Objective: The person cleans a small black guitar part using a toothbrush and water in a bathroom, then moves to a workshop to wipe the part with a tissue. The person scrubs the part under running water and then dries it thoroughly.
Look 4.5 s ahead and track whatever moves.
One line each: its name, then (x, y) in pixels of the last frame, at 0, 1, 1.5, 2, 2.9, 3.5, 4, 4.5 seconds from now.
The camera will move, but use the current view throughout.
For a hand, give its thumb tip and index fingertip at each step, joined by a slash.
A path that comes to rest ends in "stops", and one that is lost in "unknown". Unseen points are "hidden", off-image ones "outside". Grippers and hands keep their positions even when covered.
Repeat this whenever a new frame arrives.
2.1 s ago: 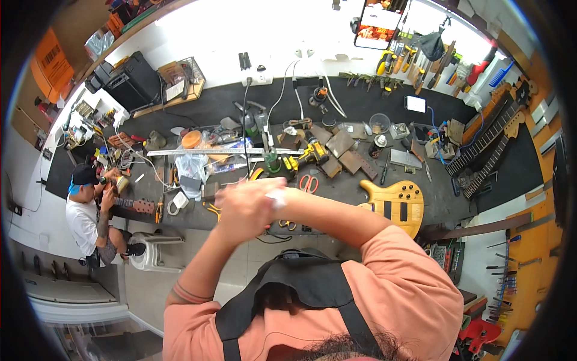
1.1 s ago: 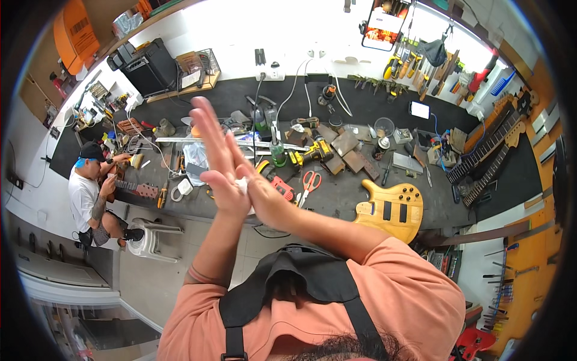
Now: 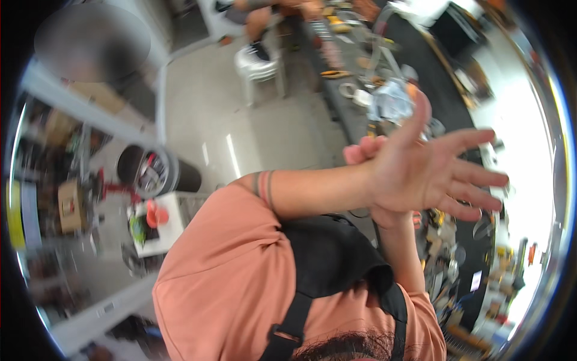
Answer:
folded white paper tissue: hidden hidden hidden hidden (388, 75) (364, 133) (382, 212) (364, 190)
left hand: (405, 81)/(490, 133) (178, 162)/(176, 156) (248, 176)/(249, 167) (299, 152)/(300, 142) (382, 58)/(388, 63) (359, 112)/(366, 114) (378, 199)/(379, 200) (358, 186)/(362, 180)
right hand: (396, 154)/(360, 140) (239, 160)/(231, 160) (273, 153)/(263, 151) (451, 7)/(455, 12) (384, 92)/(389, 77) (370, 154)/(374, 141) (395, 230)/(394, 216) (381, 240)/(399, 232)

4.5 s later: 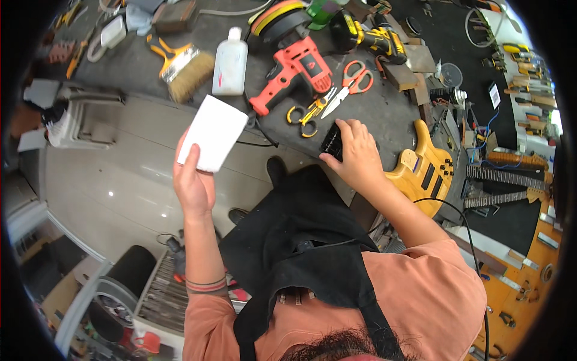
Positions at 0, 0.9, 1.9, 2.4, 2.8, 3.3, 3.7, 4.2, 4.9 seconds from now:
folded white paper tissue: (214, 133) (371, 247) hidden hidden hidden hidden hidden (282, 150) (343, 211)
black metal guitar bridge: (333, 143) hidden (344, 222) (299, 228) (247, 268) (240, 219) (247, 214) (255, 251) (331, 234)
left hand: (194, 143)/(196, 123) (377, 274)/(375, 258) (349, 231)/(349, 216) (305, 238)/(307, 219) (256, 274)/(245, 261) (237, 225)/(235, 212) (243, 220)/(240, 207) (250, 260)/(257, 245) (330, 238)/(339, 229)
right hand: (326, 156)/(341, 121) (380, 262)/(343, 226) (363, 222)/(346, 225) (346, 174)/(343, 174) (315, 184)/(317, 182) (314, 189)/(316, 184) (319, 179)/(323, 173) (283, 148)/(279, 142) (359, 204)/(346, 211)

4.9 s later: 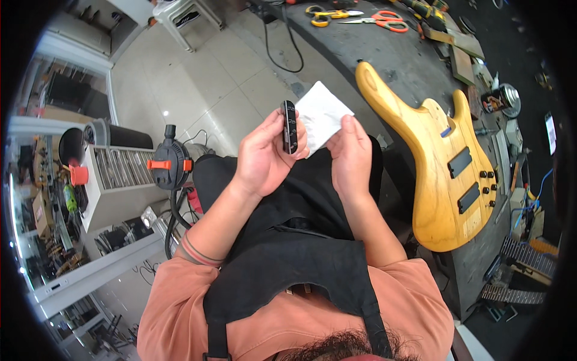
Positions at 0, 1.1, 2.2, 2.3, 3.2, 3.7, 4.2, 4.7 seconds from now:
folded white paper tissue: (321, 115) (342, 142) (316, 147) (310, 147) (330, 164) (333, 160) (312, 167) (314, 178)
black metal guitar bridge: (288, 126) (299, 151) (296, 134) (291, 133) (263, 149) (281, 159) (289, 160) (290, 159)
left hand: (280, 114)/(299, 113) (288, 137)/(305, 141) (285, 136)/(303, 130) (280, 133)/(299, 128) (240, 123)/(294, 119) (266, 136)/(299, 140) (277, 139)/(301, 141) (299, 158)/(305, 146)
right hand: (346, 117)/(326, 120) (355, 149)/(345, 149) (316, 174)/(313, 161) (311, 177)/(304, 162) (326, 161)/(327, 139) (333, 153)/(338, 150) (313, 165)/(320, 149) (323, 160)/(318, 144)

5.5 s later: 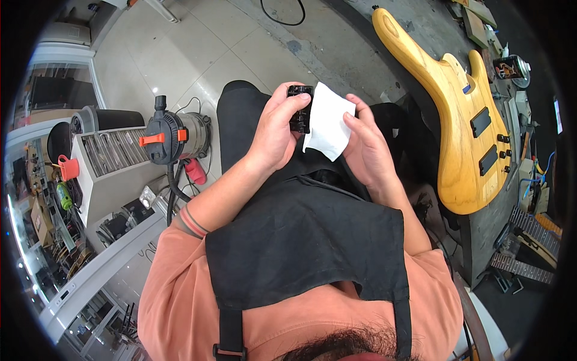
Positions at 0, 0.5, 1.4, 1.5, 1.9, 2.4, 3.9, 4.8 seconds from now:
folded white paper tissue: (329, 122) (351, 104) (383, 165) (381, 163) (379, 159) (398, 145) (387, 127) (395, 132)
black metal guitar bridge: (300, 108) (298, 105) (376, 133) (375, 133) (373, 133) (369, 136) (365, 133) (373, 135)
left hand: (304, 93)/(309, 88) (307, 95)/(306, 77) (376, 151)/(388, 116) (374, 150)/(388, 122) (367, 146)/(379, 135) (362, 150)/(372, 139) (353, 136)/(370, 139) (363, 138)/(378, 143)
right hand: (349, 113)/(346, 97) (353, 121)/(358, 83) (383, 140)/(385, 142) (383, 140)/(384, 141) (383, 138)/(382, 138) (400, 150)/(402, 131) (389, 136)/(390, 115) (396, 143)/(399, 121)

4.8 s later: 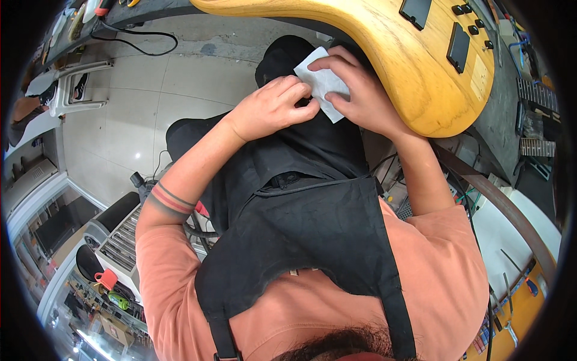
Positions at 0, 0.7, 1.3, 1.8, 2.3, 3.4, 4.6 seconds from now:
folded white paper tissue: (322, 83) (308, 80) (305, 74) (310, 69) (304, 71) (273, 120) (282, 132)
black metal guitar bridge: (304, 100) hidden hidden hidden hidden (243, 102) (268, 108)
left hand: (296, 109)/(313, 106) (299, 107)/(310, 104) (296, 106)/(311, 101) (299, 103)/(316, 100) (296, 104)/(315, 102) (253, 108)/(238, 79) (256, 99)/(275, 95)
right hand: (333, 92)/(316, 69) (326, 94)/(301, 70) (318, 82)/(295, 61) (304, 71)/(301, 37) (293, 74)/(279, 44) (261, 97)/(262, 87) (276, 100)/(278, 99)

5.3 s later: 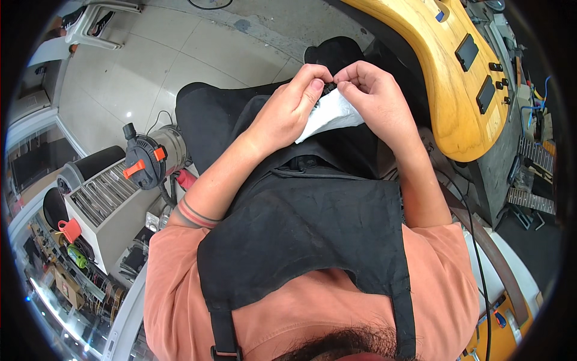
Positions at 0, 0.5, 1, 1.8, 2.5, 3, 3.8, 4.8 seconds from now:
folded white paper tissue: (330, 113) (331, 115) (330, 121) (331, 122) (335, 98) (340, 65) (336, 75) (346, 70)
black metal guitar bridge: (326, 90) (327, 95) (328, 93) (323, 96) (320, 98) (339, 83) (336, 93) (342, 94)
left hand: (321, 81)/(328, 81) (324, 86)/(332, 88) (328, 88)/(327, 81) (334, 101)/(329, 93) (315, 83)/(316, 66) (328, 83)/(311, 55) (321, 102)/(319, 71) (333, 102)/(351, 82)
right hand: (341, 84)/(339, 82) (343, 84)/(338, 81) (341, 86)/(336, 83) (340, 88)/(336, 82) (352, 64)/(352, 38) (359, 99)/(368, 86) (348, 102)/(351, 86) (357, 91)/(356, 83)

